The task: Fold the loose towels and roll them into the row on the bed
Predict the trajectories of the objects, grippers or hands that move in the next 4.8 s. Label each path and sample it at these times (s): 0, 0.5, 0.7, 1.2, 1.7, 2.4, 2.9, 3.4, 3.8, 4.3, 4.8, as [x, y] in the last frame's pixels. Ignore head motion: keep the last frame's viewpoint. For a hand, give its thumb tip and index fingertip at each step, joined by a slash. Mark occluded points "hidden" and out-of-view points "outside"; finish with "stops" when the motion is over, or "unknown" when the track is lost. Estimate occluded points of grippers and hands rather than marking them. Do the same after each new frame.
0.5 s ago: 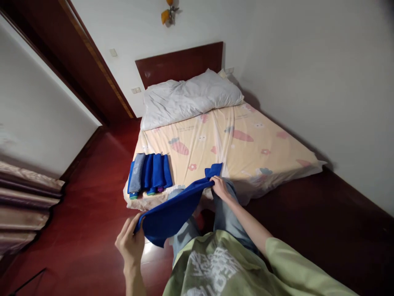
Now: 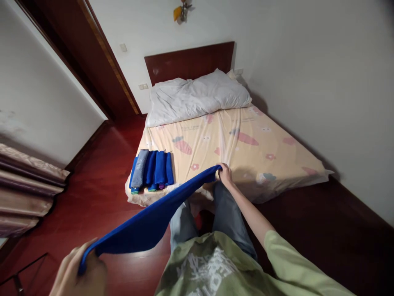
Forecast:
blue microfiber towel: [154, 220] [162, 215] [184, 198] [205, 158] [220, 158] [224, 151] [216, 159] [212, 162] [212, 159] [210, 161] [211, 158]
right hand: [222, 170]/[216, 165] [248, 161]/[247, 161] [267, 152]/[265, 152] [312, 130]/[309, 129] [326, 131]/[329, 132] [314, 134]/[317, 137] [275, 135]/[275, 134] [249, 142]/[249, 142] [228, 147]/[229, 143] [238, 142]/[242, 140] [245, 155]/[249, 152]

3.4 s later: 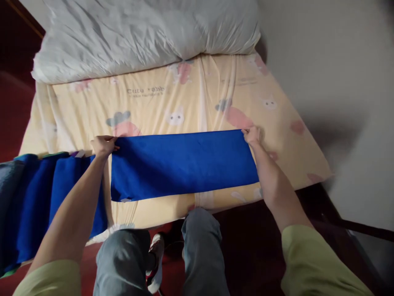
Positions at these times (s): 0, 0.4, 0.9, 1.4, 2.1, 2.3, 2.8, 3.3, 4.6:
left hand: [118, 138]/[116, 139] [149, 153]/[145, 142] [142, 144]/[132, 134] [141, 182]/[133, 167] [135, 193]/[119, 183] [134, 192]/[120, 182] outside/[144, 279] outside [174, 181]/[180, 176]
right hand: [242, 130]/[242, 130] [210, 145]/[212, 135] [225, 132]/[232, 126] [236, 160]/[241, 151] [247, 172]/[256, 164] [247, 171]/[255, 164] [234, 256]/[233, 232] [211, 244]/[209, 245] [190, 187]/[186, 183]

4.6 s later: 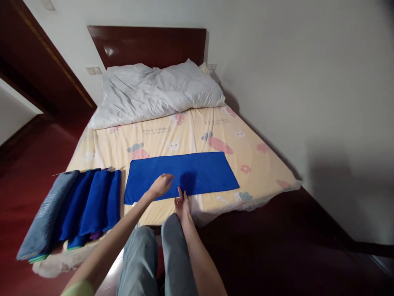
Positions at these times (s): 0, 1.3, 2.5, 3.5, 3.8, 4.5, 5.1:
blue microfiber towel: [180, 174] [182, 175] [148, 184] [153, 203] [148, 173] [159, 183] [160, 183]
left hand: [171, 179]/[176, 178] [182, 154]/[181, 154] [52, 128]/[63, 119] [87, 173]/[89, 169] [100, 142]/[102, 142] [137, 211]/[138, 206] [134, 211]/[136, 211]
right hand: [185, 191]/[181, 188] [184, 190]/[182, 189] [213, 125]/[222, 143] [203, 152]/[207, 157] [182, 134]/[186, 139] [181, 198]/[188, 204] [186, 201]/[189, 204]

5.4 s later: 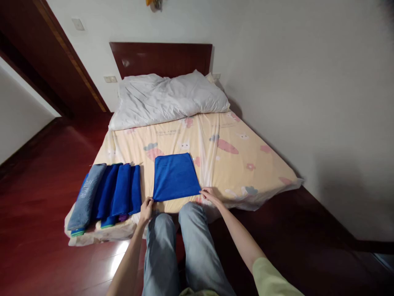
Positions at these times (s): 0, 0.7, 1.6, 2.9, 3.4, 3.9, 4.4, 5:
blue microfiber towel: [175, 177] [177, 183] [178, 184] [178, 185] [178, 179] [180, 177] [177, 174] [177, 174]
left hand: [153, 199]/[153, 202] [156, 202]/[156, 204] [155, 195]/[155, 192] [162, 161]/[161, 161] [160, 156]/[158, 155] [174, 162]/[171, 157] [175, 187]/[176, 177] [167, 204]/[170, 192]
right hand: [200, 192]/[204, 195] [200, 197]/[207, 199] [191, 158]/[191, 162] [192, 158]/[192, 160] [191, 154]/[192, 154] [182, 160]/[183, 155] [183, 182]/[181, 172] [194, 196]/[189, 187]

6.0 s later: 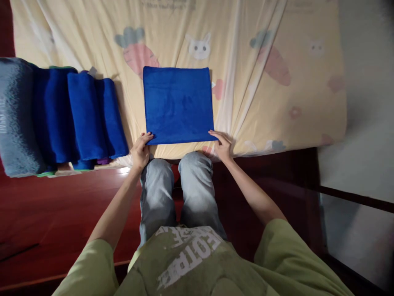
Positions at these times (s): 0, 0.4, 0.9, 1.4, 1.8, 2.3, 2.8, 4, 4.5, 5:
blue microfiber towel: [179, 105] [180, 109] [178, 113] [178, 113] [178, 113] stops
left hand: [147, 142]/[154, 136] [144, 142]/[147, 140] [147, 140]/[147, 139] [148, 141]/[148, 141] [148, 140]/[147, 138] [148, 142]/[150, 140] [158, 150]/[156, 138] [146, 141]/[145, 141] [145, 141]/[145, 140] [147, 138]/[145, 137]
right hand: [217, 140]/[208, 132] [216, 136]/[212, 133] [216, 133]/[214, 133] [215, 132]/[214, 133] [214, 132]/[214, 133] [214, 134]/[212, 133] [210, 143]/[205, 133] [213, 133]/[213, 137] [214, 133]/[214, 137] [213, 131]/[213, 133]

